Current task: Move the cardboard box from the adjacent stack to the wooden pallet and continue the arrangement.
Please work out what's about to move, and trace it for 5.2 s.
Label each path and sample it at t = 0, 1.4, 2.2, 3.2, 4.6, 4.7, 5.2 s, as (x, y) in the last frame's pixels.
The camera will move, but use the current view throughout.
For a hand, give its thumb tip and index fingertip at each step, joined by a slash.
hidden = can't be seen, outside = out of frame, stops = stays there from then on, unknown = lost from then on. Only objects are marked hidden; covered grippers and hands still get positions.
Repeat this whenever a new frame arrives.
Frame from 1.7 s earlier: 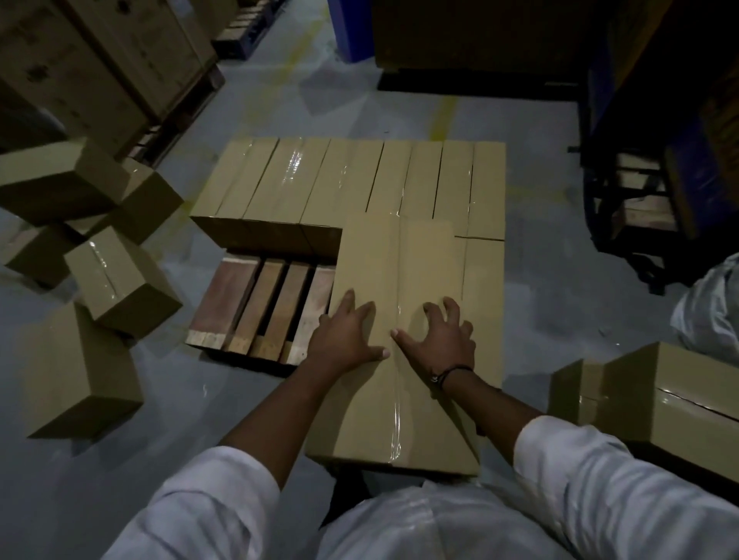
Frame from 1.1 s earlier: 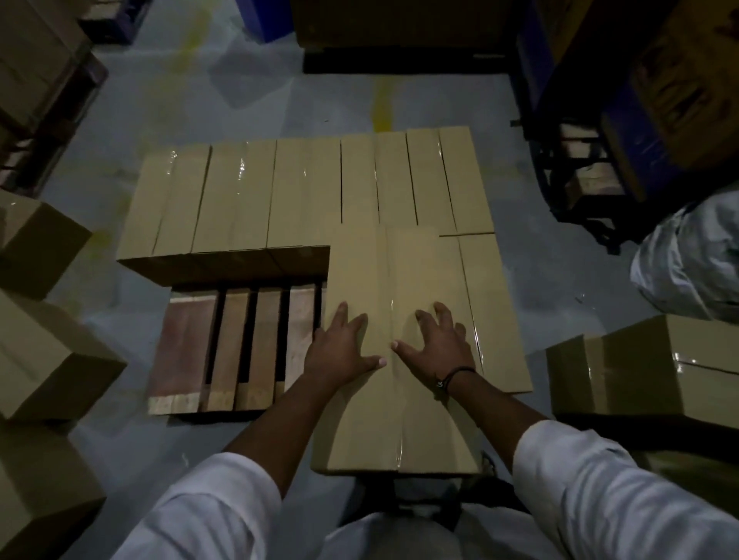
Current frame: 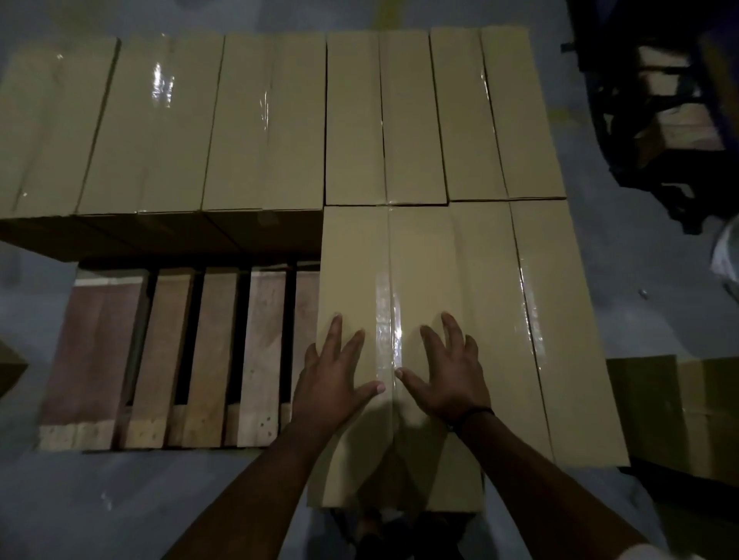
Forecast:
taped brown cardboard box: (393, 346) (391, 335) (389, 338) (390, 341) (417, 314) stops
left hand: (386, 384)/(359, 328) (385, 380)/(365, 327) (381, 452)/(365, 377) (372, 488)/(373, 405) outside/(467, 545) outside unknown
right hand: (399, 369)/(423, 327) (416, 377)/(437, 331) (421, 481)/(449, 402) (455, 475)/(457, 411) outside/(619, 553) outside unknown

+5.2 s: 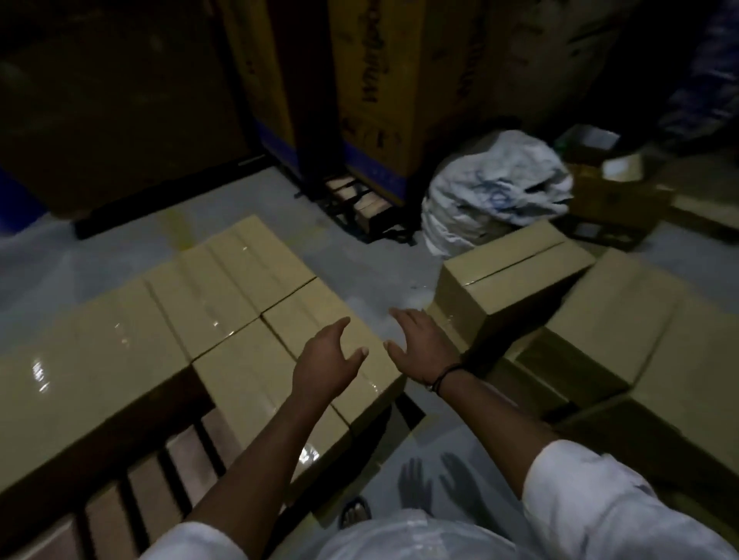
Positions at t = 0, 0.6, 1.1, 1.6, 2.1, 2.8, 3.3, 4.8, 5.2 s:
brown cardboard box with dark seam: (508, 271) (508, 271) (508, 271) (508, 271) (508, 271) (509, 278) (510, 273) (418, 345) (346, 523)
left hand: (366, 347)/(344, 315) (485, 354)/(474, 320) (534, 317)/(520, 291) (527, 287)/(511, 267) (503, 239)/(498, 228) (502, 265)/(512, 246) (510, 255)/(515, 236) (472, 365)/(402, 329) outside
right hand: (387, 343)/(394, 312) (516, 359)/(535, 340) (568, 334)/(582, 317) (572, 296)/(594, 282) (540, 265)/(565, 258) (514, 270)/(539, 268) (519, 254)/(545, 256) (453, 335)/(452, 301) outside/(371, 480)

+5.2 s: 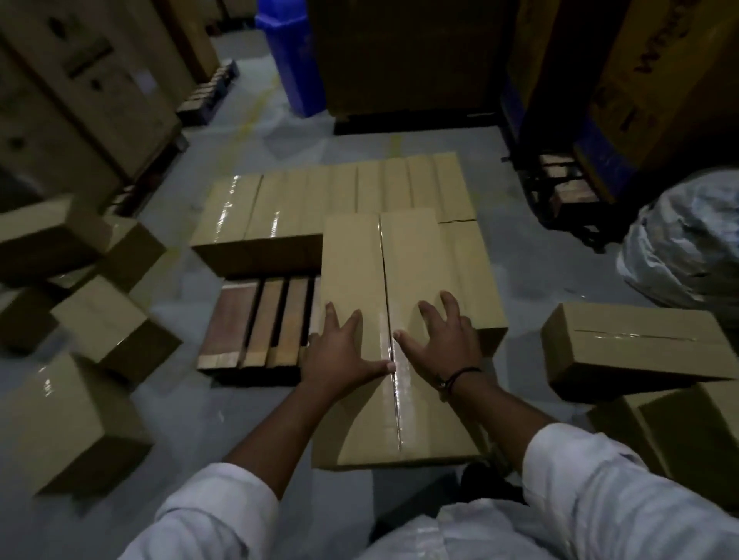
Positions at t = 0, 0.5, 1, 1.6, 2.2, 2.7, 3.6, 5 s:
brown cardboard box with dark seam: (390, 333) (302, 338) (275, 300) (250, 285) (295, 284) (315, 281) stops
left hand: (399, 365)/(357, 306) (298, 367)/(264, 321) (267, 315)/(245, 283) (232, 295)/(229, 268) (285, 293)/(278, 270) (310, 294)/(299, 272) (316, 306)/(308, 282) (306, 332)/(304, 294)
right hand: (396, 329)/(421, 300) (300, 339)/(327, 307) (271, 294)/(297, 273) (238, 281)/(269, 264) (290, 283)/(313, 269) (315, 285)/(333, 272) (327, 296)/(340, 279) (350, 336)/(343, 310)

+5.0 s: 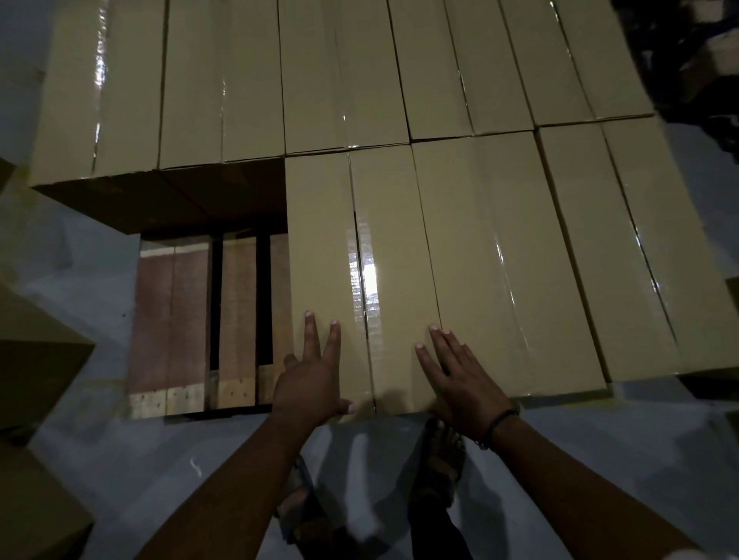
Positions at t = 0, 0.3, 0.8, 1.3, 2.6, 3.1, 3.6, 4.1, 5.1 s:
brown cardboard box with dark seam: (363, 277) (363, 276) (362, 275) (362, 277) (378, 256) stops
right hand: (445, 398)/(422, 343) (446, 402)/(424, 344) (444, 405)/(422, 342) (404, 424)/(425, 339) unknown

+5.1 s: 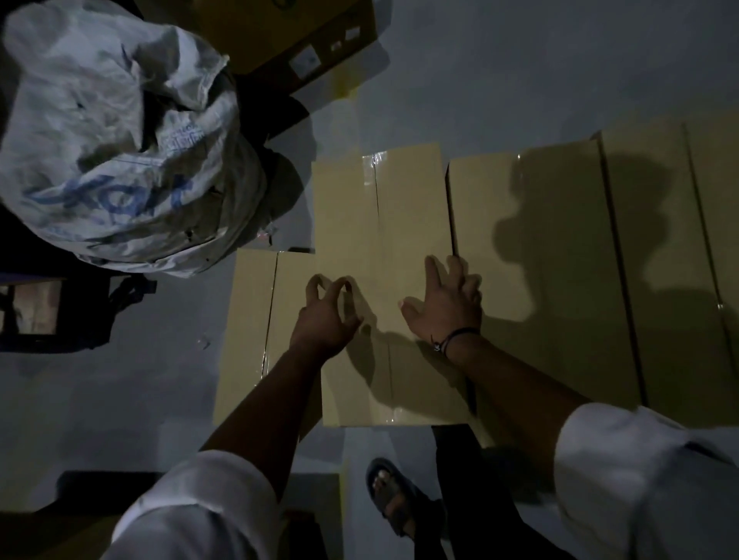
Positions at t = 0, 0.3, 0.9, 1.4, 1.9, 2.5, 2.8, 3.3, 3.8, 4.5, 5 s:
taped brown cardboard box: (386, 286) (382, 285) (336, 432) outside outside outside outside outside outside outside outside
left hand: (362, 319)/(343, 280) (368, 319)/(343, 278) (336, 515)/(253, 456) outside unknown
right hand: (403, 304)/(431, 261) (391, 318)/(415, 265) (333, 477)/(361, 382) outside unknown

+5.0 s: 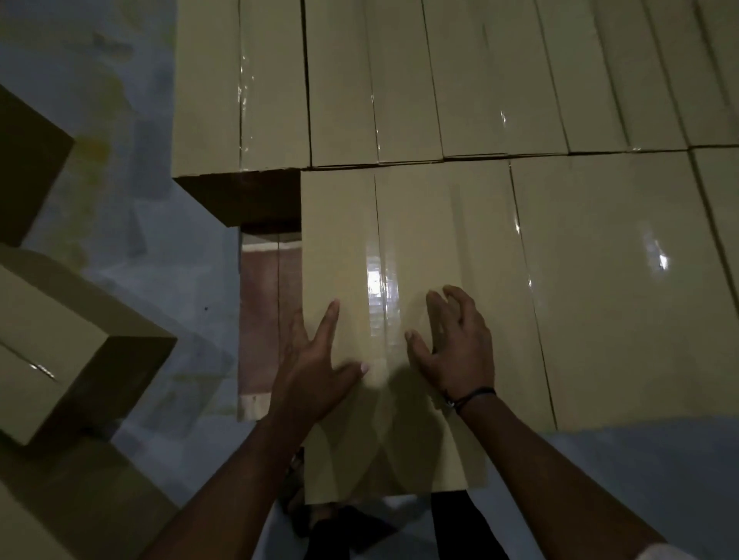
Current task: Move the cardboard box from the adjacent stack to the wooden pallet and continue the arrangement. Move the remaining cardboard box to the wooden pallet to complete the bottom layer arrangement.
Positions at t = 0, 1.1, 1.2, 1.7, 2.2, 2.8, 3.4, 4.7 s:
taped brown cardboard box: (385, 326) (376, 303) (377, 300) (375, 282) (367, 276) (370, 273) (375, 299) (375, 299)
left hand: (369, 364)/(330, 297) (371, 345)/(344, 285) (371, 344)/(344, 290) (373, 444)/(350, 362) (366, 469)/(352, 375) (367, 467)/(352, 369) (384, 465)/(349, 397) outside
right hand: (412, 333)/(431, 297) (422, 334)/(453, 291) (425, 350)/(455, 304) (436, 441)/(464, 382) (457, 466)/(469, 398) (453, 459)/(467, 390) (441, 468)/(457, 409) outside

